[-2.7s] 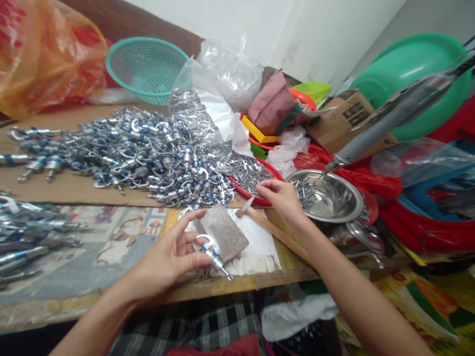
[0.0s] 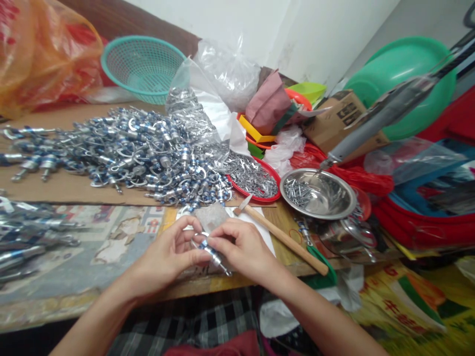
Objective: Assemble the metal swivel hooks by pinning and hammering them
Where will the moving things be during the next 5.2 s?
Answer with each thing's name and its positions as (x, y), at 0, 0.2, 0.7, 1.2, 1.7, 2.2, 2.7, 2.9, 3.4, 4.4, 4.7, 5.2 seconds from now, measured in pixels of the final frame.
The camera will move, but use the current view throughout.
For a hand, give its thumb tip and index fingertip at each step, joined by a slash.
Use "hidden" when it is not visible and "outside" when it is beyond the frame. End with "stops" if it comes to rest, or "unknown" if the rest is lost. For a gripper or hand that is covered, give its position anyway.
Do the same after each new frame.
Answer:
wooden-handled hammer: (281, 235) (281, 235) (272, 228) (269, 236) (274, 233) (287, 251) stops
silver and blue swivel hook: (212, 253) (210, 252) (212, 253) (213, 252) (215, 255) (219, 246) (219, 247) (216, 245) (215, 248) (217, 246) (213, 250) (212, 252)
left hand: (214, 253)/(202, 236) (214, 254)/(202, 235) (215, 254)/(201, 234) (215, 253)/(200, 233) (214, 250)/(211, 239) (210, 240)/(215, 246) (210, 244)/(215, 236) (208, 246)/(209, 226) (211, 250)/(219, 239) (217, 241)/(204, 216) (217, 239)/(207, 215) (209, 239)/(200, 215)
right hand: (209, 240)/(206, 246) (209, 238)/(205, 238) (268, 229)/(266, 220) (280, 261)/(265, 236) (270, 247)/(264, 226) (250, 186)/(246, 187) (237, 212)/(235, 218) (227, 241)/(221, 244) (227, 248)/(229, 246) (241, 211)/(233, 210) (256, 192)/(249, 192) (236, 204)/(234, 204)

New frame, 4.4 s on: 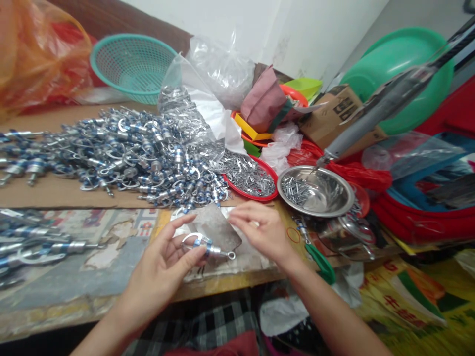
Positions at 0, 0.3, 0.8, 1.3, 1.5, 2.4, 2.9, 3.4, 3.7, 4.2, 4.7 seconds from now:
wooden-handled hammer: (279, 253) (279, 253) (279, 253) (279, 253) (279, 253) (256, 253) (270, 248) stops
silver and blue swivel hook: (209, 248) (206, 253) (205, 254) (204, 255) (204, 255) (204, 254) (209, 249) (213, 250) (212, 251) (205, 251) (205, 257)
left hand: (208, 244)/(197, 218) (208, 241)/(200, 216) (201, 241)/(193, 217) (201, 244)/(193, 216) (201, 244)/(193, 217) (200, 244)/(193, 215) (202, 244)/(206, 247) (206, 250)/(211, 248) (207, 252)/(209, 244) (208, 256)/(215, 244) (205, 259)/(217, 254)
right hand: (234, 211)/(227, 210) (252, 191)/(245, 191) (231, 204)/(229, 204) (197, 237)/(191, 233) (241, 220)/(237, 211) (256, 261)/(235, 235) (255, 199)/(251, 197) (254, 182)/(250, 178) (240, 192)/(238, 179) (214, 250)/(216, 221) (214, 254)/(222, 223)

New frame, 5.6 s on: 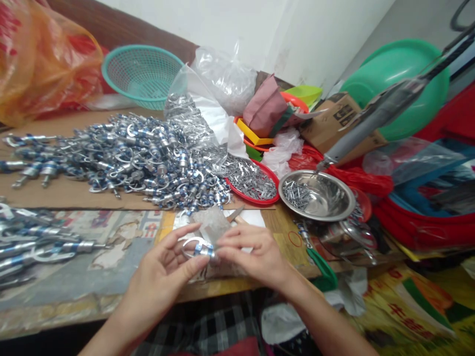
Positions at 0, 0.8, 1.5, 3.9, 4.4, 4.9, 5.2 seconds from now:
bunch of pinned swivel hooks: (33, 244) (33, 244) (33, 244) outside hidden hidden hidden
left hand: (210, 254)/(199, 226) (208, 252)/(204, 216) (208, 252)/(205, 215) unknown
right hand: (223, 236)/(218, 233) (237, 198)/(234, 200) (237, 219)/(231, 211) outside/(19, 218) unknown

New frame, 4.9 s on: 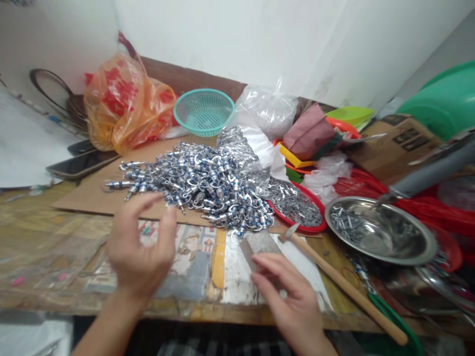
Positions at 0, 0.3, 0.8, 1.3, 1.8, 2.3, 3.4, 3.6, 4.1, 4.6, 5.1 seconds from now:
silver and blue swivel hook: hidden hidden hidden hidden hidden (265, 266) (277, 279) (280, 281) (272, 280) stops
handful of loose swivel hooks: (134, 187) (140, 184) (185, 217) (195, 245) (199, 242) (188, 251) stops
right hand: (257, 273)/(251, 259) (325, 247)/(321, 238) (284, 209)/(284, 202) (295, 205)/(293, 205) (303, 204)/(301, 209) (280, 261)/(272, 264) (288, 298)/(285, 287) (300, 305)/(282, 295) (283, 294)/(273, 284) (297, 217)/(292, 212) (308, 217)/(302, 215)

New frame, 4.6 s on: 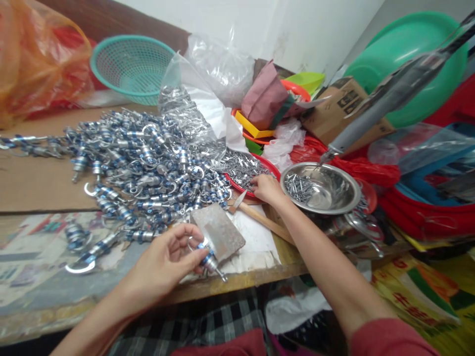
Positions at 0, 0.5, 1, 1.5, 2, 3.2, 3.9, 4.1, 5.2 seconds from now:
wooden-handled hammer: (273, 227) (273, 227) (273, 227) (273, 227) (273, 227) (265, 266) (266, 223) stops
silver and blue swivel hook: (209, 259) (209, 257) (205, 252) (206, 253) (208, 258) (208, 257) (215, 251) stops
left hand: (213, 250)/(203, 243) (209, 251)/(202, 239) (209, 251)/(195, 232) (208, 252)/(196, 229) (207, 252)/(195, 230) (208, 252)/(196, 230) (210, 245)/(211, 244) (211, 246)/(214, 243) (210, 251)/(214, 247)
right hand: (253, 188)/(249, 184) (260, 185)/(255, 185) (212, 250)/(203, 252) (215, 251)/(203, 251) (235, 259)/(214, 237) (277, 285)/(253, 258) (252, 189)/(246, 190) (251, 183)/(249, 184) (232, 265)/(214, 263)

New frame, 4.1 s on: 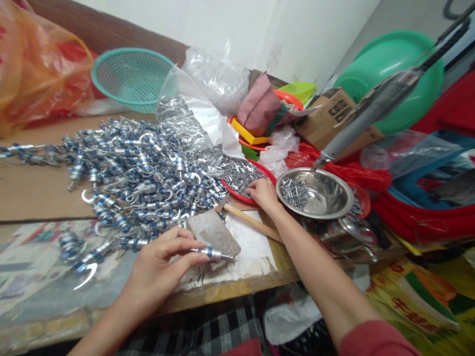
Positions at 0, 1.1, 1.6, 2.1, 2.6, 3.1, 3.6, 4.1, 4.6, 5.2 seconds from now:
wooden-handled hammer: (263, 228) (263, 228) (263, 228) (263, 228) (263, 228) (263, 228) (263, 228) (260, 229) (257, 239) (257, 238)
silver and blue swivel hook: (212, 254) (209, 257) (207, 266) (202, 259) (205, 266) (204, 263) stops
left hand: (207, 252)/(210, 250) (205, 258)/(210, 253) (204, 264)/(210, 272) (206, 263)/(203, 240) (208, 252)/(202, 224) (202, 254)/(196, 221) (202, 254)/(198, 222) (203, 252)/(198, 221) (203, 252)/(195, 217) (202, 254)/(197, 220)
right hand: (248, 189)/(246, 189) (227, 272)/(208, 270) (229, 273)/(206, 272) (210, 271)/(203, 264) (255, 190)/(248, 188) (208, 237)/(210, 248) (205, 262)/(202, 266) (234, 236)/(223, 229) (259, 250)/(248, 224) (254, 249)/(243, 227)

